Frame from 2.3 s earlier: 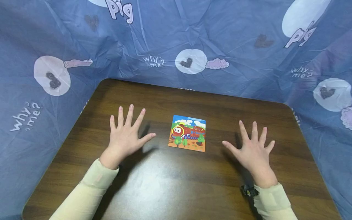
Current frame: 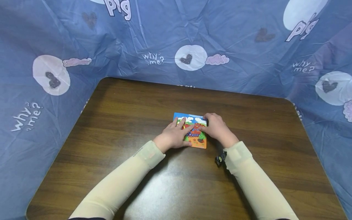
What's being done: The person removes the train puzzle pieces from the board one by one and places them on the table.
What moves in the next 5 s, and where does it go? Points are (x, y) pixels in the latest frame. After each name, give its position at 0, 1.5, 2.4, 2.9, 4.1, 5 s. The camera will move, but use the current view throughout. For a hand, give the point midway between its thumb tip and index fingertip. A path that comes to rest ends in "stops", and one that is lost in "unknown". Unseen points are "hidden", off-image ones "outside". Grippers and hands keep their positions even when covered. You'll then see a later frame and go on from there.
puzzle piece with cloud and red tab: (201, 122) (208, 118) (235, 123) (238, 127) stops
right hand: (198, 123) (207, 115) (233, 120) (236, 124) (235, 125) (231, 120)

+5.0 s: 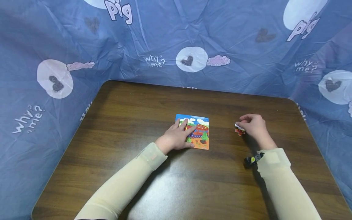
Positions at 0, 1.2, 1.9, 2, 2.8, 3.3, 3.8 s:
right hand: (234, 121) (202, 124) (194, 122) (194, 122) (194, 124) (193, 121) (193, 119)

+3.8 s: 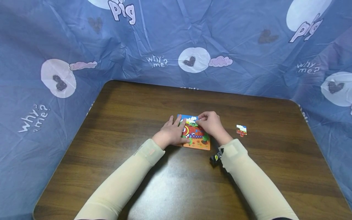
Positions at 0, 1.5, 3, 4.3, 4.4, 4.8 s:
puzzle piece with sky and green tab: (193, 121) (228, 124) (227, 127) stops
right hand: (195, 119) (227, 121) (226, 126) (189, 123) (186, 123) (182, 124)

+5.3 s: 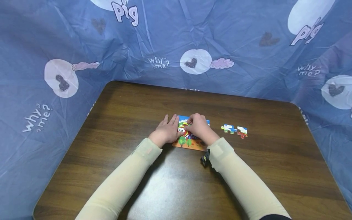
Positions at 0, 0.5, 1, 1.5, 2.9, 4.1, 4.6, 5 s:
corner puzzle piece with sky and hill: (184, 122) (184, 122) (184, 123) (184, 121) (218, 123) (216, 125) stops
right hand: (183, 125) (183, 124) (183, 126) (184, 124) (216, 119) (213, 123) (214, 119) (208, 122)

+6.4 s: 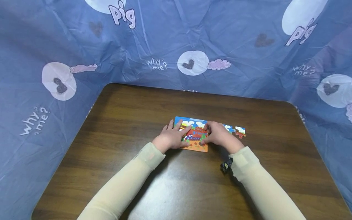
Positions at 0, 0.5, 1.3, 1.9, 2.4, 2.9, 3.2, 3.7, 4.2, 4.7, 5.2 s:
red and green puzzle piece: (201, 135) (201, 134) (200, 134) (201, 132) (215, 132) (234, 141) (240, 143) stops
right hand: (199, 135) (200, 132) (200, 131) (202, 128) (215, 130) (232, 137) (238, 140) (240, 142) (240, 142) (235, 136) (214, 131)

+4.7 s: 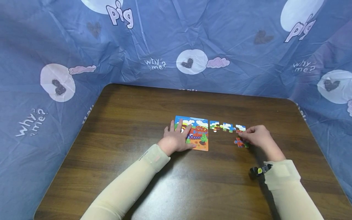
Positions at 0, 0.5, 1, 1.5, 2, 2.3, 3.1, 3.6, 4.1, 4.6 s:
red puzzle piece with blue wheel tab: (192, 132) (192, 132) (192, 132) (190, 133) (190, 131) (190, 131) (203, 130) (216, 134) (225, 138) (227, 140)
right hand: (236, 135) (214, 130) (193, 130) (189, 132) (190, 129) (191, 127) (204, 126) (215, 129) (223, 134) (225, 137)

